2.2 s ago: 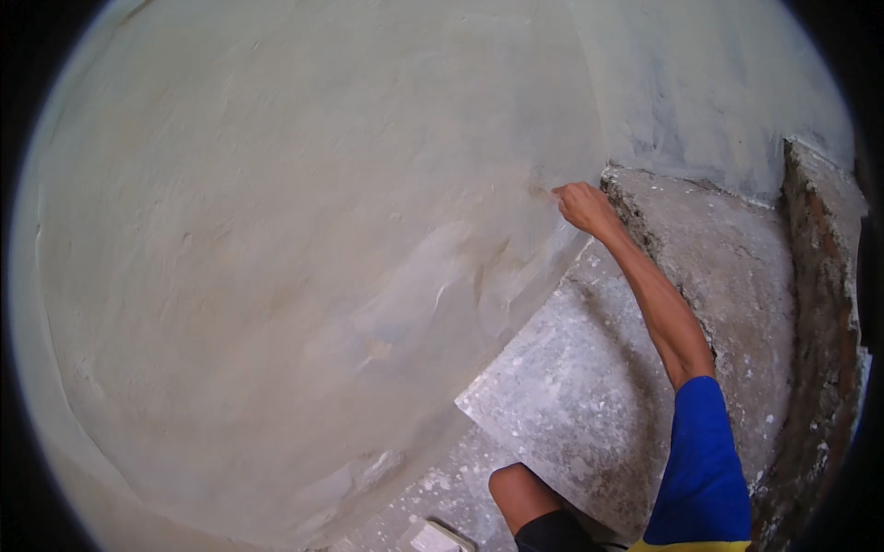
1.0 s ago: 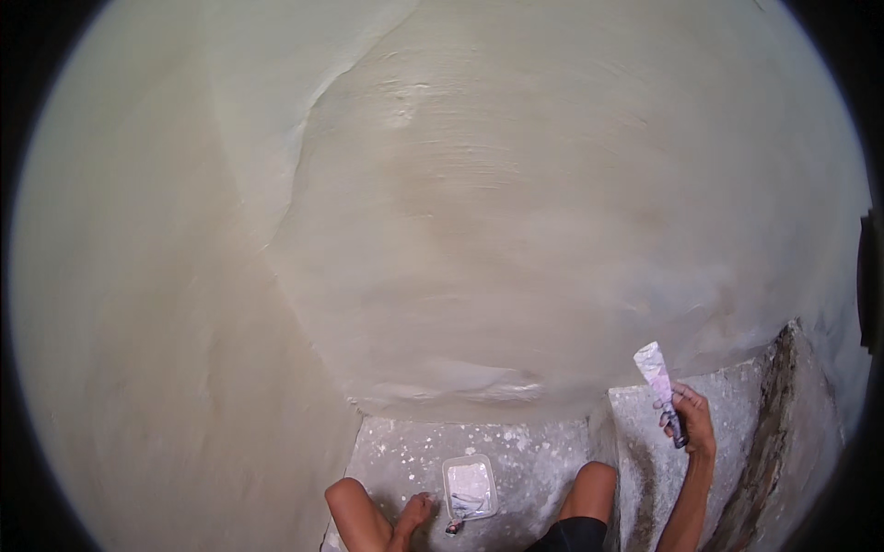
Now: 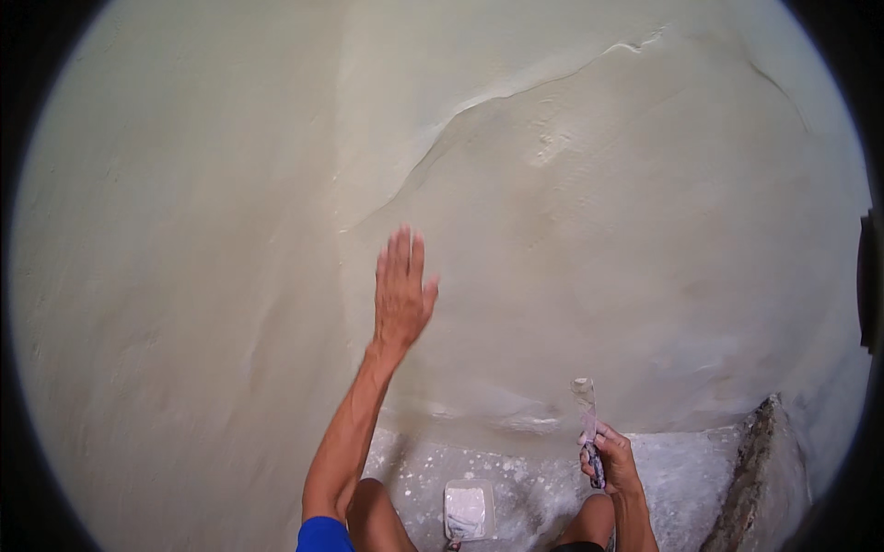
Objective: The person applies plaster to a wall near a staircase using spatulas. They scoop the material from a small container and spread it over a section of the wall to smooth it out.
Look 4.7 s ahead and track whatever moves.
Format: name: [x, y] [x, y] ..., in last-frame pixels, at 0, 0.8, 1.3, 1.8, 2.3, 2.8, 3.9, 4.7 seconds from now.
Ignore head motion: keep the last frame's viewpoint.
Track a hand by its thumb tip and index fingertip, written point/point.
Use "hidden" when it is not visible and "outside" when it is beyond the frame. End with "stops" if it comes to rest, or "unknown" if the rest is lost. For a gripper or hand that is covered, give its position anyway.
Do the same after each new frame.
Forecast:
narrow pink-stained spatula: [590, 431] [671, 122] [631, 68] [633, 53] [635, 54] [647, 63] [492, 516] [496, 497]
left hand: [430, 282]/[416, 239] [426, 249]/[408, 195] stops
right hand: [599, 437]/[588, 421] [677, 165]/[677, 123] [640, 107]/[634, 74] [639, 94]/[635, 65] [642, 98]/[639, 74] [646, 99]/[646, 72] [499, 524]/[495, 520] [492, 496]/[491, 496]

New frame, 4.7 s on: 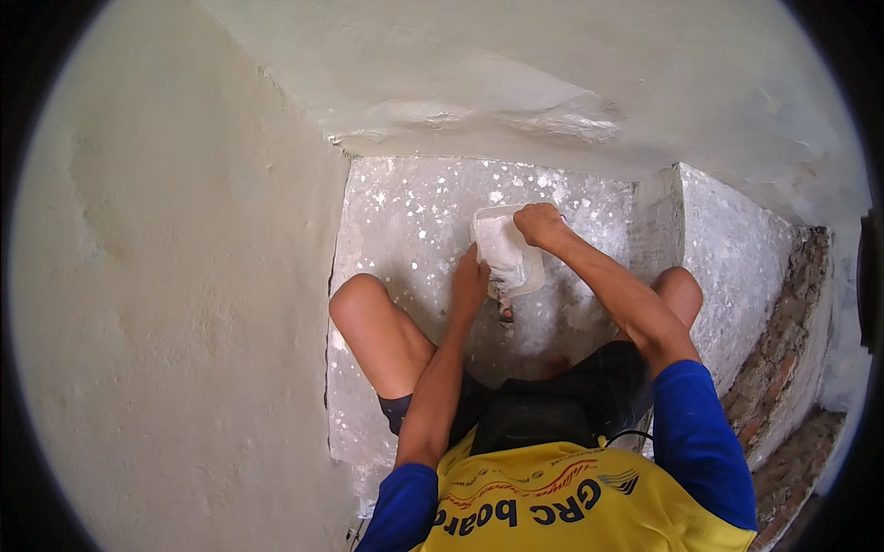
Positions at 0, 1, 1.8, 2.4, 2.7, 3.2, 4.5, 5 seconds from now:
narrow pink-stained spatula: [532, 228] [505, 240] [548, 249] [556, 247] [559, 241] [581, 231] hidden hidden
wide plaster-covered spatula: [504, 290] [504, 290] [511, 284] [523, 275] [518, 273] [519, 228] hidden hidden
left hand: [480, 263]/[470, 241] [481, 271]/[474, 249] [490, 313]/[483, 307] [472, 323]/[484, 300] [471, 327]/[481, 302] [485, 307]/[490, 283] unknown
right hand: [526, 227]/[524, 226] [519, 239]/[514, 233] [566, 258]/[561, 247] [579, 249]/[570, 239] [579, 246]/[575, 235] [603, 252]/[596, 237] unknown

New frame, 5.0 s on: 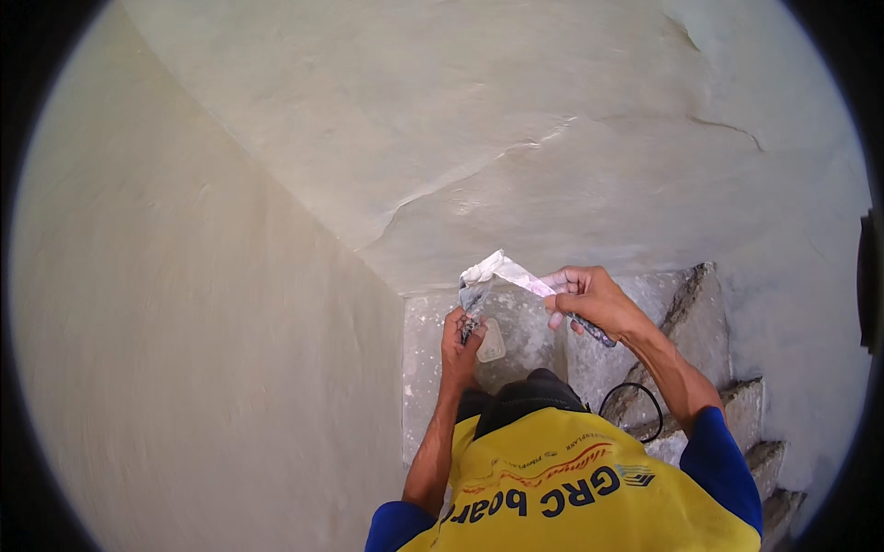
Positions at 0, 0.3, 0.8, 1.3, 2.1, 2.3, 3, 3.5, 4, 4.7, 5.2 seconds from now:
narrow pink-stained spatula: [539, 288] [537, 287] [538, 282] [541, 227] [569, 228] [553, 240] [534, 205] [556, 192] [534, 218] [537, 226] [506, 219]
wide plaster-covered spatula: [474, 290] [466, 295] [464, 296] [451, 314] stops
left hand: [483, 331]/[470, 309] [461, 318]/[455, 297] [469, 331]/[461, 310] [467, 345]/[455, 331] stops
right hand: [551, 305]/[545, 293] [553, 303]/[545, 289] [549, 303]/[543, 275] [557, 241]/[547, 231] [584, 242]/[582, 242] [578, 254]/[576, 251] [562, 220]/[570, 222] [585, 204]/[592, 207] [557, 233]/[560, 234] [550, 235]/[552, 239] [524, 229]/[537, 235]

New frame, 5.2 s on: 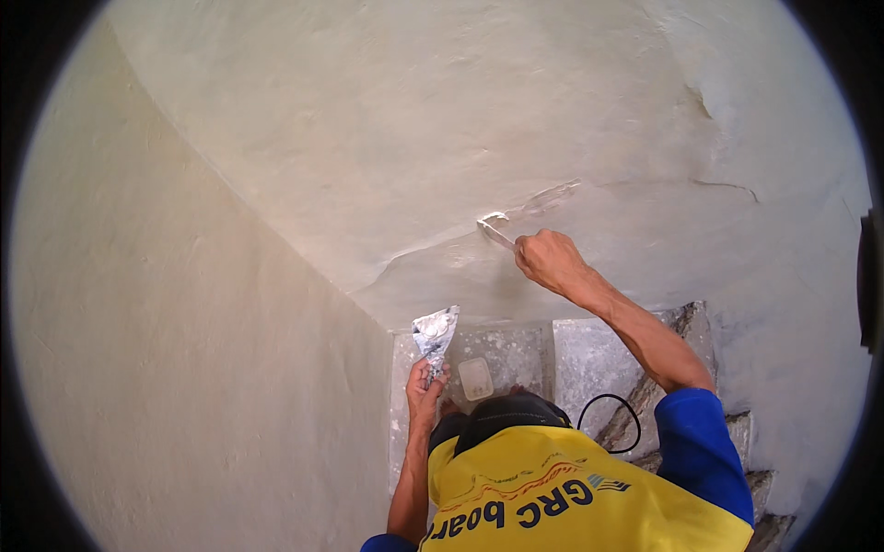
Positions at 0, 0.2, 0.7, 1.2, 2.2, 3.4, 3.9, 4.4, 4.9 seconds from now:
narrow pink-stained spatula: [501, 239] [507, 234] [527, 225] [564, 212] [530, 294] [500, 263] [518, 271] [514, 271] [493, 225]
wide plaster-covered spatula: [435, 339] [434, 341] [435, 340] [438, 339] [439, 337] [434, 337] [428, 346] [417, 349] [416, 346]
left hand: [443, 378]/[435, 359] [443, 378]/[434, 359] [444, 377]/[435, 357] [443, 376]/[436, 357] [432, 370]/[434, 355] [433, 372]/[432, 358] [428, 377]/[428, 366] [423, 379]/[421, 370] [423, 377]/[420, 370]
right hand: [521, 252]/[534, 259] [529, 249]/[538, 253] [554, 239]/[560, 242] [595, 228]/[603, 235] [529, 320]/[532, 282] [517, 282]/[509, 256] [517, 292]/[519, 264] [520, 262]/[512, 258] [502, 210]/[498, 215]

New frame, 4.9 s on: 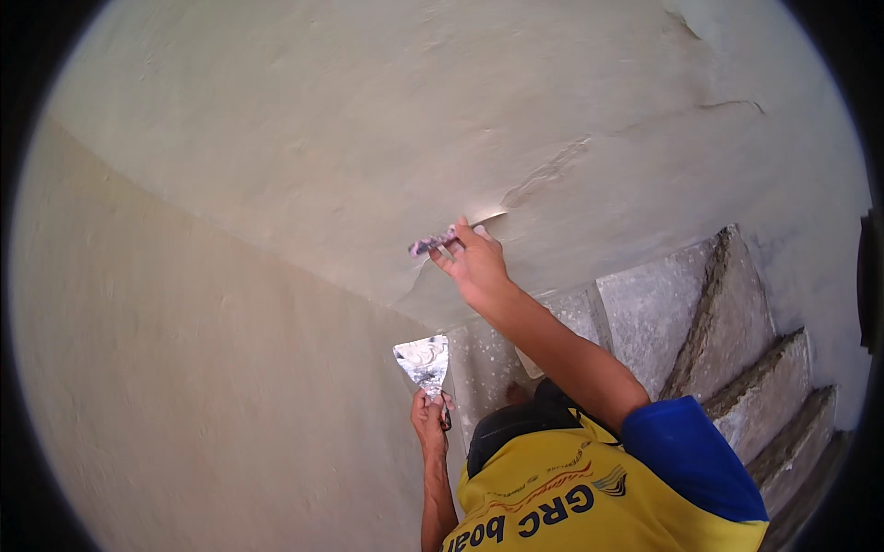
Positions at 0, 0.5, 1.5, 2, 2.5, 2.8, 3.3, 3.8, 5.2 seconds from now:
narrow pink-stained spatula: [456, 235] [439, 272] [408, 259] [430, 267] [415, 249] [464, 256] [463, 270] [456, 269] [492, 294]
wide plaster-covered spatula: [425, 367] [427, 365] [427, 368] [426, 365] [427, 367] [429, 363] [428, 363] [428, 363] [451, 356]
right hand: [459, 216]/[459, 221] [437, 251]/[439, 246] [403, 250]/[410, 240] [430, 255]/[434, 240] [405, 239]/[420, 228] [450, 251]/[474, 236] [450, 266]/[476, 250] [445, 265]/[465, 247] [519, 296]/[510, 286]

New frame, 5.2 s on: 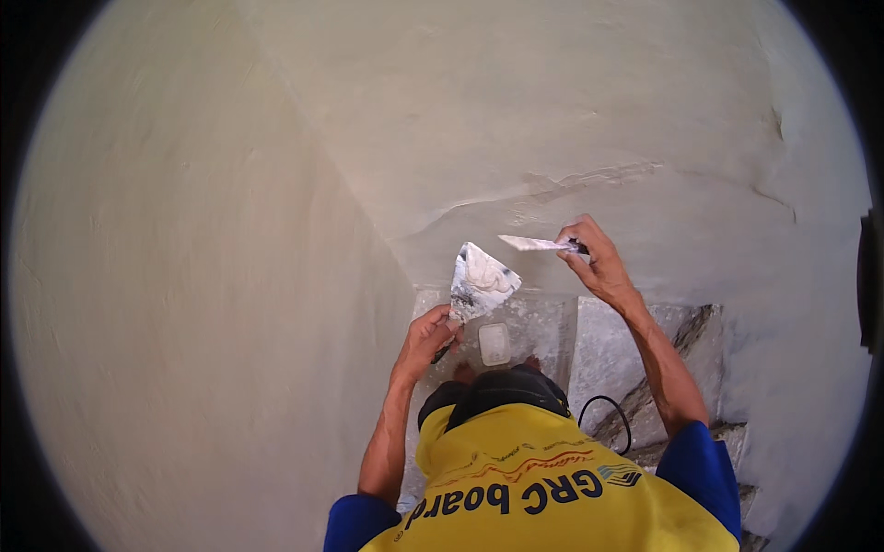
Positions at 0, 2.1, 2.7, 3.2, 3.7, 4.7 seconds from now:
narrow pink-stained spatula: [544, 244] [515, 271] [532, 257] [534, 249] [498, 271] [462, 261]
wide plaster-covered spatula: [475, 288] [467, 298] [435, 304] [430, 305] [425, 311] [411, 328]
left hand: [454, 323]/[464, 314] [471, 317]/[465, 298] [439, 338]/[428, 321] [439, 338]/[427, 324] [434, 345]/[422, 331] [426, 356]/[415, 348]
right hand: [565, 256]/[564, 243] [546, 297]/[538, 274] [558, 275]/[555, 261] [539, 270]/[548, 268] [496, 275]/[496, 272] [467, 252]/[459, 253]

